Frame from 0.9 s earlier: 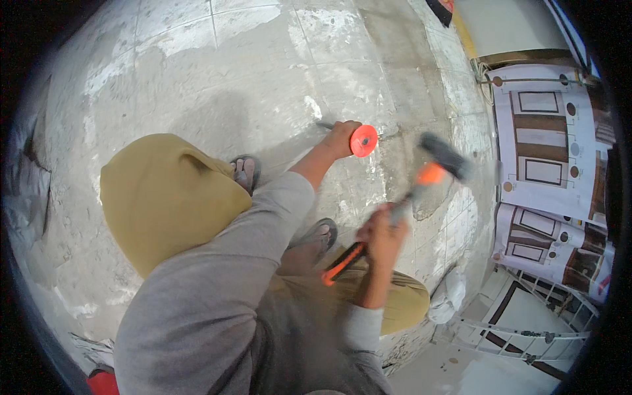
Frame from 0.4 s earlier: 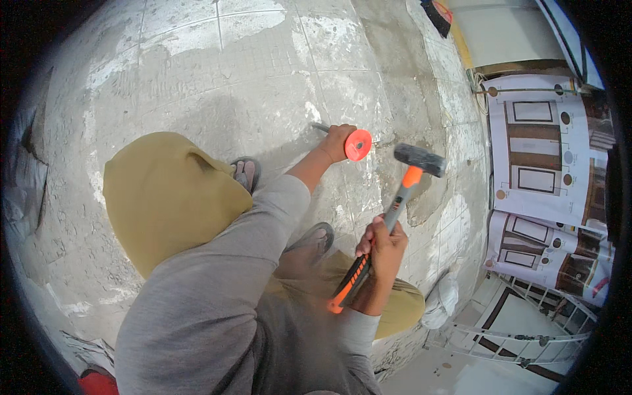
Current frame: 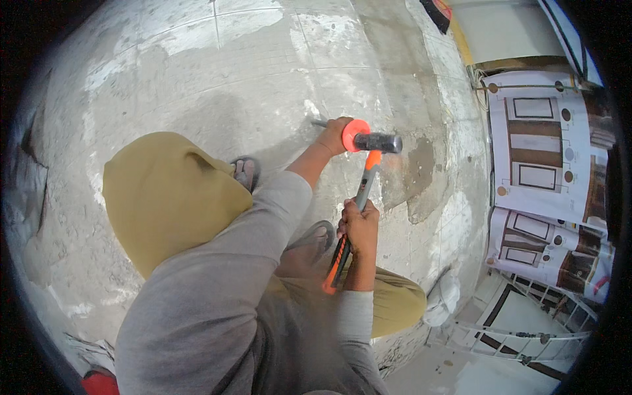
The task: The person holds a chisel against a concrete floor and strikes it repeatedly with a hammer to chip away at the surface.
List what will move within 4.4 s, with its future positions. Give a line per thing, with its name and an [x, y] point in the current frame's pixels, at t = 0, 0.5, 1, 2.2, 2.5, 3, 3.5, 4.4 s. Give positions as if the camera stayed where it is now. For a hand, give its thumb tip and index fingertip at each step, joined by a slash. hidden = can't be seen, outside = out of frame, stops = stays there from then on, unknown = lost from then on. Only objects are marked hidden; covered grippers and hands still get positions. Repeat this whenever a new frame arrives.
orange and black handled hammer: [362, 195] [405, 221] [462, 227] [443, 221] [516, 251] [366, 202] [474, 230] [397, 218]
chisel with orange hand guard: [345, 131] [358, 153] [348, 141] [349, 145] [350, 143] [345, 141] [345, 143] [349, 146]
left hand: [357, 140]/[357, 130] [369, 161]/[365, 154] [361, 150]/[360, 141] [361, 152]/[359, 145] [361, 150]/[358, 141] [360, 153]/[360, 142] [358, 150]/[355, 143] [359, 151]/[355, 147]
right hand: [355, 201]/[354, 206] [391, 223]/[388, 228] [442, 236]/[438, 236] [427, 228]/[422, 229] [498, 250]/[492, 244] [351, 213]/[352, 220] [456, 234]/[453, 235] [381, 225]/[380, 229]

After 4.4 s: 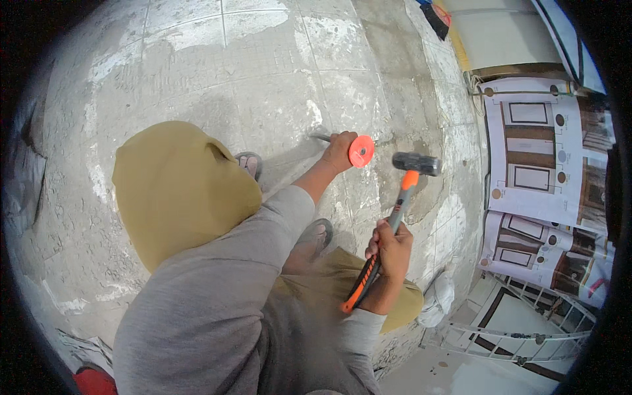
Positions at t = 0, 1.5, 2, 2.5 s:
orange and black handled hammer: [397, 214] [367, 210] [401, 224] [493, 240]
chisel with orange hand guard: [350, 146] [351, 150] [358, 156] [352, 148]
left hand: [359, 152]/[356, 148] [356, 156]/[352, 150] [366, 162]/[364, 156] [362, 154]/[359, 149]
right hand: [382, 221]/[381, 226] [360, 216]/[359, 221] [389, 226]/[386, 231] [473, 229]/[466, 232]

